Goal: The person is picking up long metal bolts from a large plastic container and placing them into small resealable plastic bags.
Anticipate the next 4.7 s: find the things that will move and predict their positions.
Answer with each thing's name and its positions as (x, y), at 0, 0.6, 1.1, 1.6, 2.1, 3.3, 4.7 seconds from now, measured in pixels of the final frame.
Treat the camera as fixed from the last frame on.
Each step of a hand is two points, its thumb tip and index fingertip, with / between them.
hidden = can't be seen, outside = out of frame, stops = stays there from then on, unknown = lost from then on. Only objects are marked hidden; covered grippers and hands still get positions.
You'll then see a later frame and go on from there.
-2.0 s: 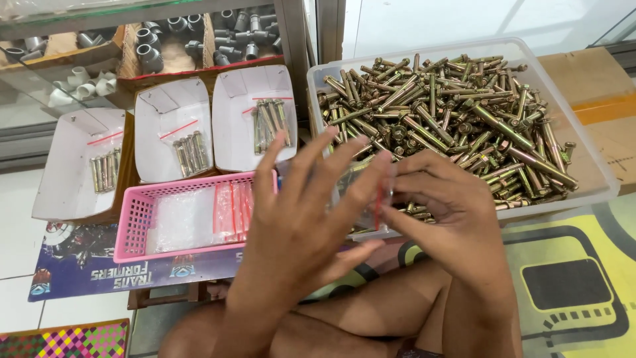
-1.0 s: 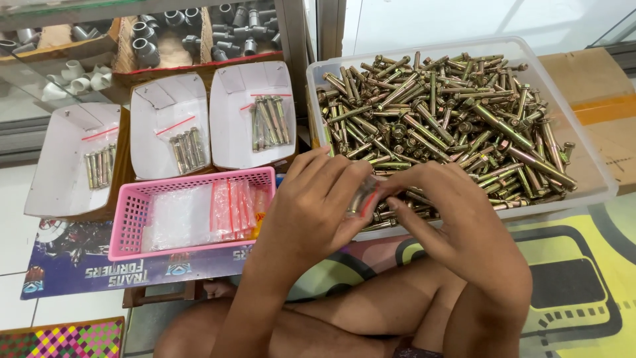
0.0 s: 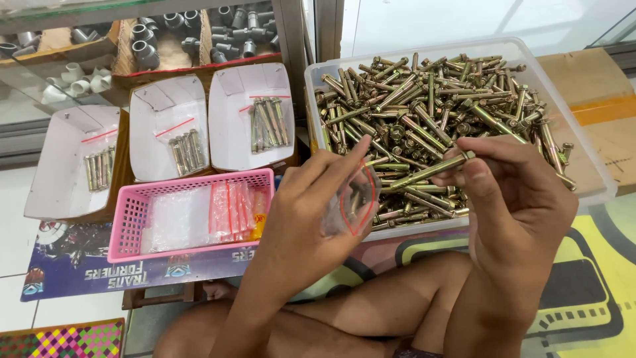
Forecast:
clear zip bag with red seal: (350, 204) (360, 230) (366, 236) (375, 211) (376, 221) (325, 180) (330, 180)
long brass-colored bolt: (429, 171) (395, 203) (377, 221) (386, 205) (385, 210) hidden hidden
left hand: (369, 214)/(372, 140) (383, 242)/(396, 181) (386, 244)/(391, 215) (376, 258)/(382, 159) (374, 239)/(376, 219) (322, 178)/(316, 169) (315, 156)/(316, 151)
right hand: (470, 165)/(470, 146) (427, 203)/(434, 176) (393, 229)/(400, 211) (412, 217)/(415, 190) (415, 210)/(418, 195) (452, 169)/(451, 146) (443, 154)/(455, 121)

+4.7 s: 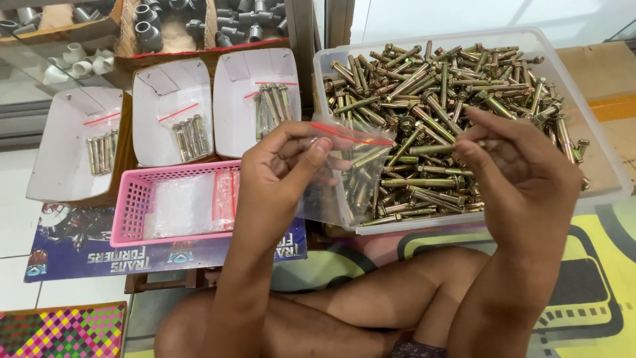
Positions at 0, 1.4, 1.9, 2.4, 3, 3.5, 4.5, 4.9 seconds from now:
clear zip bag with red seal: (341, 174) (359, 176) (361, 182) (364, 181) (376, 183) (386, 199) (403, 208) (395, 219)
long brass-colored bolt: (444, 171) (444, 171) (454, 170) (484, 153) (473, 150) (465, 155) (472, 113) (442, 142)
left hand: (326, 149)/(327, 143) (343, 162)/(321, 114) (347, 157)/(328, 121) (351, 158)/(341, 118) (363, 167)/(363, 151) (378, 184)/(370, 168) (396, 186)/(414, 182) (400, 202)/(401, 185)
right hand: (458, 150)/(472, 116) (487, 186)/(484, 159) (491, 171)/(494, 163) (510, 174)/(525, 167) (480, 156)/(488, 129) (465, 164)/(481, 149) (504, 104)/(543, 61) (466, 128)/(503, 102)

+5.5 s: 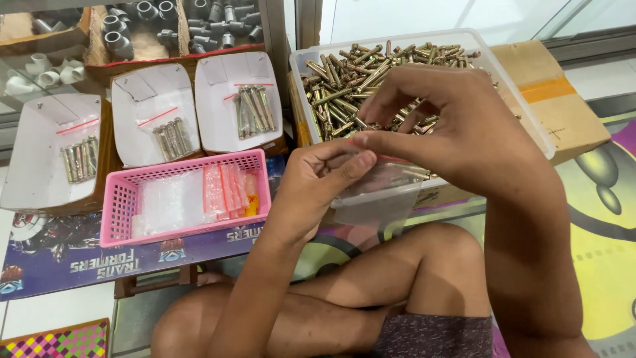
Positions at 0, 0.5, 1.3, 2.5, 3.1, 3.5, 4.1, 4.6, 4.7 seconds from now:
clear zip bag with red seal: (376, 194) (386, 176) (379, 148) (359, 125) (357, 126) (360, 125) (358, 122) stops
long brass-colored bolt: (364, 149) (360, 162) (363, 170) (343, 153) (343, 157) (345, 152) stops
long brass-colored bolt: hidden hidden hidden hidden hidden hidden hidden (463, 75) (492, 77)
left hand: (367, 162)/(377, 148) (364, 158)/(370, 143) (370, 158)/(379, 130) (343, 127)/(357, 101) (341, 127)/(362, 111) (352, 137)/(364, 118) (346, 137)/(360, 111) stops
right hand: (369, 144)/(374, 124) (378, 146)/(370, 129) (383, 120)/(369, 115) (426, 145)/(448, 113) (504, 98)/(487, 95) (485, 95)/(491, 85) (416, 111)/(424, 106) (484, 91)/(488, 93) (504, 98)/(505, 102)

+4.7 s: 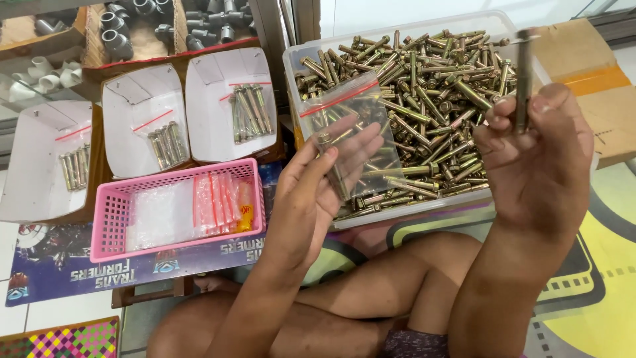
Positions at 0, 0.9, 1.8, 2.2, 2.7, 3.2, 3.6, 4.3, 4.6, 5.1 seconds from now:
clear zip bag with red seal: (350, 137) (370, 172) (358, 172) (348, 178) (339, 167) (340, 141) (345, 139) (350, 155) (348, 156) (347, 160)
long brass-colored bolt: (334, 169) (342, 189) (330, 195) (330, 190) (327, 189) (322, 175) (330, 178) (330, 185) stops
long brass-colored bolt: (523, 82) (423, 75) (366, 132) (336, 173) (340, 181) (333, 169) (342, 171) (341, 181) (340, 180) (339, 185)
long brass-colored bolt: hidden hidden hidden hidden hidden hidden hidden (348, 45) (346, 59) (347, 133)
left hand: (334, 156)/(354, 121) (354, 169)/(376, 159) (334, 163)/(359, 151) (329, 161)/(352, 149) (327, 161)/(352, 134) (314, 154)/(345, 124) (335, 157)/(362, 140) (335, 169)/(360, 139) stops
right hand: (537, 108)/(539, 113) (448, 57)/(479, 26) (384, 103)/(390, 81) (340, 134)/(340, 117) (356, 118)/(351, 110) (398, 106)/(389, 94) (412, 103)/(382, 62) (366, 33)/outside (353, 59)/(358, 7) (358, 109)/(352, 83)

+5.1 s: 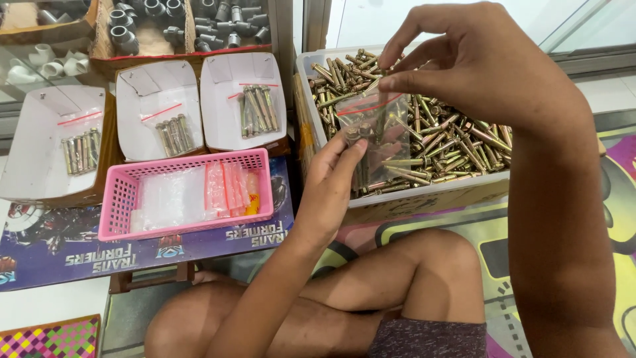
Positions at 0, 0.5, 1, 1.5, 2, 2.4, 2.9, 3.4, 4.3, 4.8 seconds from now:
clear zip bag with red seal: (374, 139) (377, 144) (354, 125) (357, 125) (354, 122) (358, 124) (368, 128) (362, 127) (347, 124) (295, 101)
long brass-colored bolt: (356, 164) (357, 164) (343, 157) (347, 154) (345, 154) (349, 155) (359, 157) (353, 159) (340, 151) (291, 136)
long brass-colored bolt: (366, 161) (367, 159) (353, 151) (357, 148) (354, 148) (358, 149) (369, 153) (363, 154) (347, 144) (297, 128)
long brass-colored bolt: (383, 111) (379, 151) (363, 145) (366, 143) (362, 141) (366, 143) (377, 146) (371, 147) (352, 137) (305, 121)
long brass-colored bolt: hidden hidden hidden hidden hidden hidden (410, 22) (421, 76) hidden hidden
left hand: (362, 145)/(380, 122) (363, 147)/(379, 131) (352, 136)/(359, 114) (353, 136)/(363, 110) (348, 144)/(356, 109) (351, 146)/(358, 109) (380, 152)/(376, 121) (370, 148)/(369, 122) (320, 139)/(343, 109) (265, 125)/(292, 99)
right hand: (393, 91)/(391, 69) (392, 110)/(390, 98) (410, 77)/(411, 73) (385, 98)/(385, 91) (397, 92)/(398, 93) (386, 82)/(388, 77) (414, 18)/(416, 3) (427, 48)/(419, 25) (411, 95)/(410, 92) (405, 109)/(398, 106)

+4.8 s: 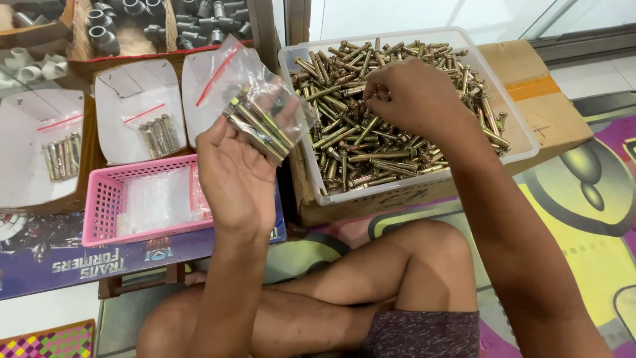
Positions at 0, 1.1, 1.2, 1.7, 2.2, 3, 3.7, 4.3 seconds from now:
clear zip bag with red seal: (254, 99) (277, 106) (280, 106) (272, 103) (308, 110) (337, 129) (333, 133) (336, 140)
long brass-colored bolt: (252, 136) (272, 140) (277, 140) (265, 137) (298, 143) (324, 158) (323, 157) (318, 165)
long brass-colored bolt: (258, 127) (279, 133) (285, 133) (273, 131) (307, 136) (334, 153) (332, 154) (329, 160)
long brass-colored bolt: (266, 119) (287, 126) (293, 128) (282, 124) (315, 130) (343, 150) (341, 151) (338, 155)
long brass-colored bolt: hidden hidden hidden hidden hidden (406, 82) (348, 150) (363, 50)
left hand: (221, 126)/(253, 97) (246, 125)/(276, 108) (252, 126)/(286, 104) (242, 121)/(275, 88) (295, 129)/(302, 116) (336, 149)/(341, 110) (300, 133)/(339, 128) (317, 151)/(346, 128)
right hand: (378, 102)/(372, 99) (342, 141)/(337, 125) (341, 141)/(339, 124) (412, 87)/(407, 76) (436, 108)/(434, 90) (423, 59)/(420, 39) (350, 131)/(345, 106) (389, 15)/outside

